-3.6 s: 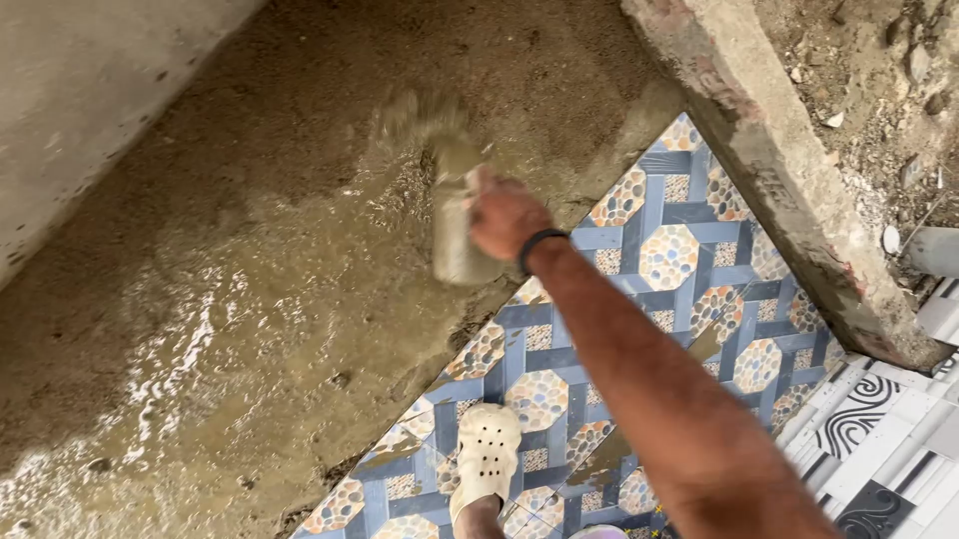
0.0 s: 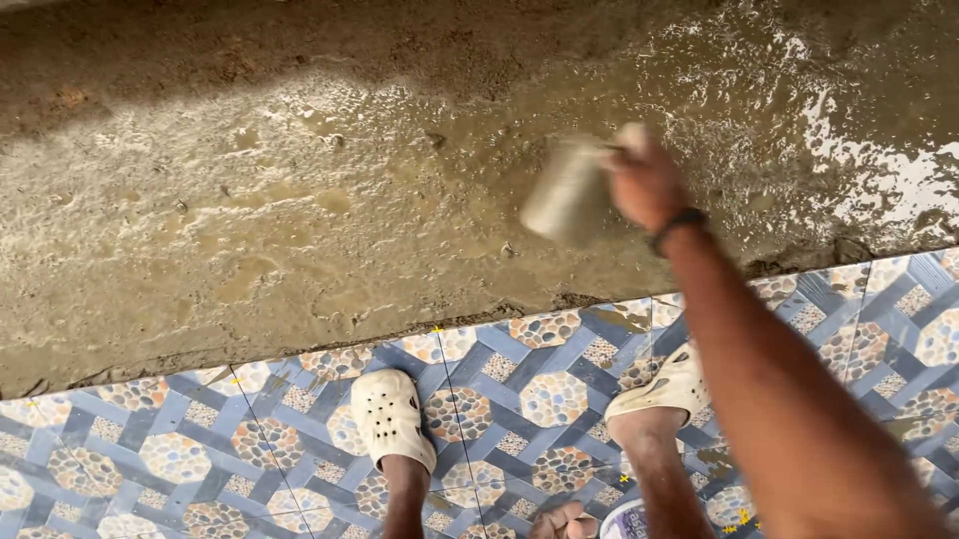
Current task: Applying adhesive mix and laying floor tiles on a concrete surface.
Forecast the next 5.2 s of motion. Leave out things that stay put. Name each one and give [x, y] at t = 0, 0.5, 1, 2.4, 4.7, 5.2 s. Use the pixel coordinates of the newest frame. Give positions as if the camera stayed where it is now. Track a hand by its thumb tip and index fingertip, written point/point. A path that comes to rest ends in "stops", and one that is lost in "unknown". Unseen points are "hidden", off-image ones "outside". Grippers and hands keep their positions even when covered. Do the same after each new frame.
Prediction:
cement-coated mug: [569, 192] [389, 309] [458, 415] [550, 386] hidden hidden
right hand: [602, 153]/[611, 164] [387, 335]/[396, 327] [443, 378]/[458, 365] [556, 439]/[569, 423] unknown

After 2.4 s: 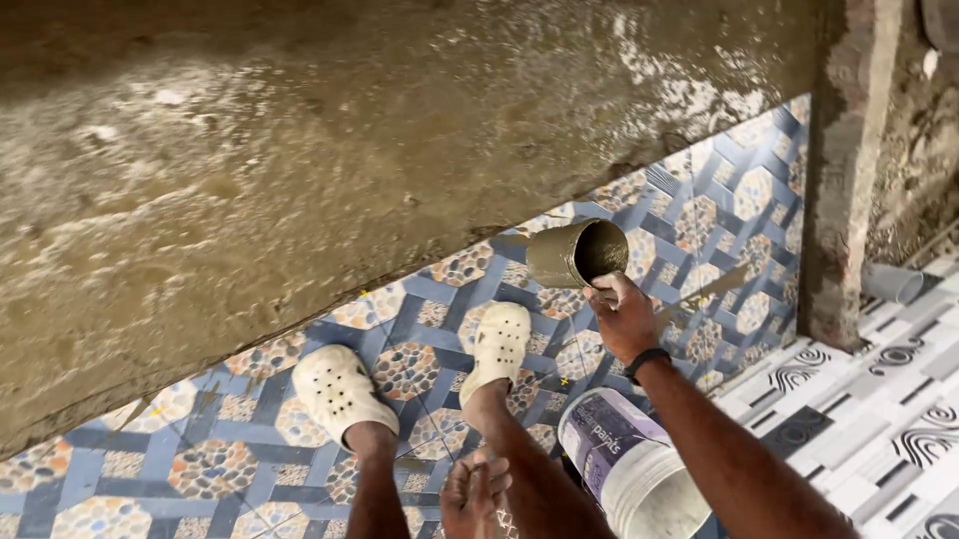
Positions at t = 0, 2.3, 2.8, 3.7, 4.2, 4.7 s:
left hand: [481, 456]/[490, 449] outside outside outside outside outside

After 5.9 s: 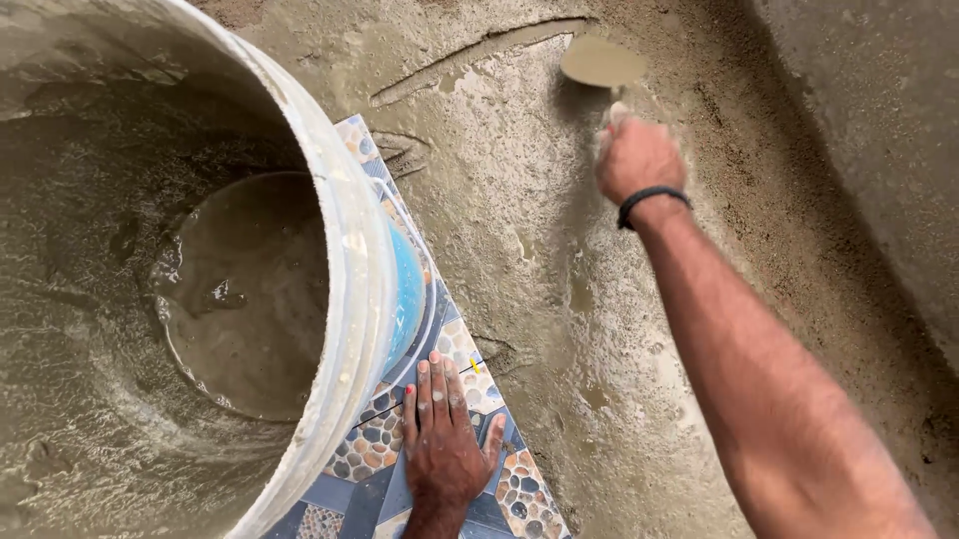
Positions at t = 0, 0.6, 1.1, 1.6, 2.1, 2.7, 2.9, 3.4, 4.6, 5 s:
trowel with orange handle: [607, 75] [670, 164] [603, 303] [584, 397] [695, 418] [787, 499] outside outside outside outside
left hand: [500, 415]/[445, 363] [496, 415]/[441, 366] [493, 415]/[446, 366] [489, 409]/[449, 362] [488, 403]/[451, 356] [496, 385]/[462, 335] [502, 375]/[468, 326] [499, 356]/[452, 317] outside outside
right hand: [605, 133]/[610, 153] [668, 218]/[671, 216] [647, 336]/[632, 336] [637, 452]/[630, 435] [707, 507]/[698, 466] outside outside outside outside outside

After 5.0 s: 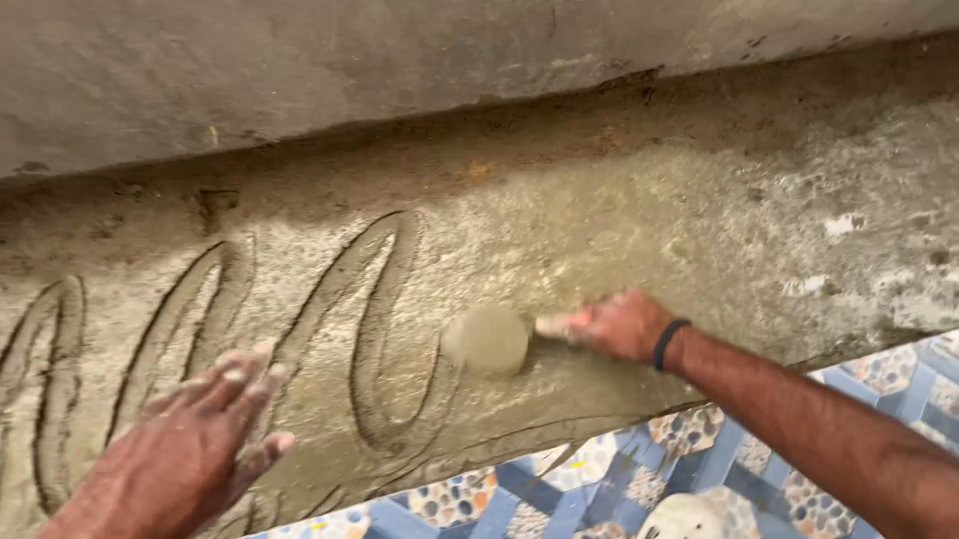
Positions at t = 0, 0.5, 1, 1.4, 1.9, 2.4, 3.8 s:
trowel with orange handle: [502, 337] [619, 370] [644, 318] [761, 215] [766, 295] [658, 392] [609, 317]
left hand: [284, 436]/[264, 361] [442, 456]/[416, 402] [566, 309]/[551, 261] [686, 424]/[678, 339] [648, 427]/[635, 334] [648, 408]/[614, 327] [596, 454]/[541, 370]
right hand: [581, 333]/[568, 324] [692, 347]/[668, 350] [718, 353]/[702, 332] [798, 283]/[797, 272] [817, 359]/[814, 340] [732, 469]/[720, 433] [673, 353]/[655, 334]

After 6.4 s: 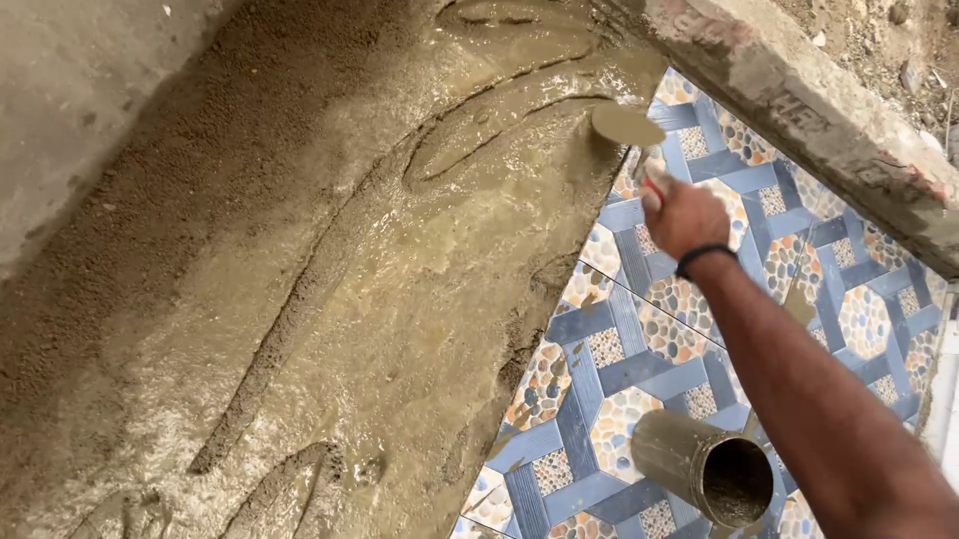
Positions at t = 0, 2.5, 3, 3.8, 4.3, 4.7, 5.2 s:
trowel with orange handle: [631, 136] [521, 453] outside outside outside outside outside
right hand: [639, 196]/[648, 187] [600, 530]/[576, 479] outside outside outside outside outside

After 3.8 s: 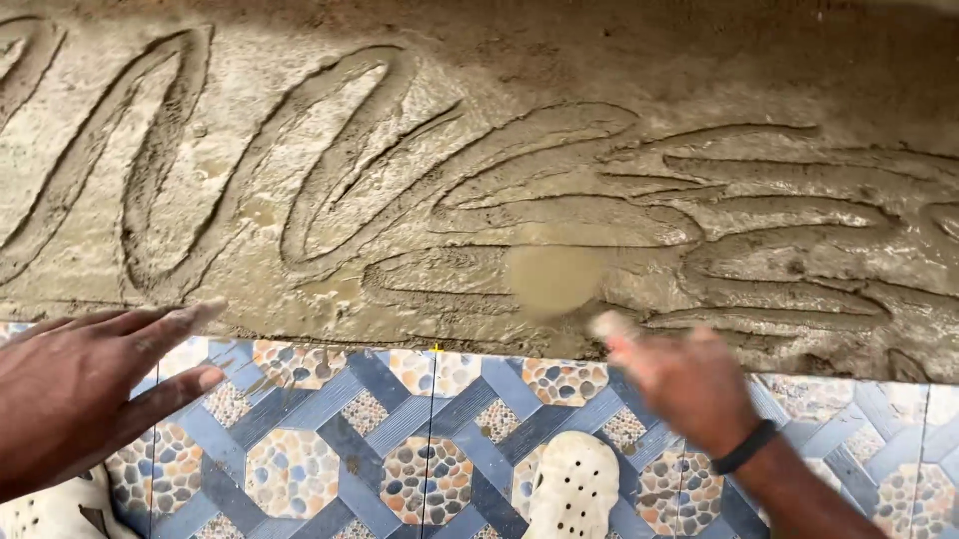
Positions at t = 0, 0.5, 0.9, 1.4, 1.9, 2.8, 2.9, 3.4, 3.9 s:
trowel with orange handle: [566, 289] [572, 95] [380, 269] [504, 8] [342, 78] [104, 130] [22, 196] outside outside
left hand: [216, 383]/[218, 298] [224, 382]/[224, 314] [130, 458]/[120, 394] [239, 364]/[237, 319] [102, 420]/[40, 403] outside stops
right hand: [639, 355]/[626, 345] [619, 170]/[629, 143] [471, 278]/[465, 249] [561, 72]/[591, 42] [404, 143]/[410, 106] [158, 167]/[187, 124] [67, 200]/[84, 151] outside outside

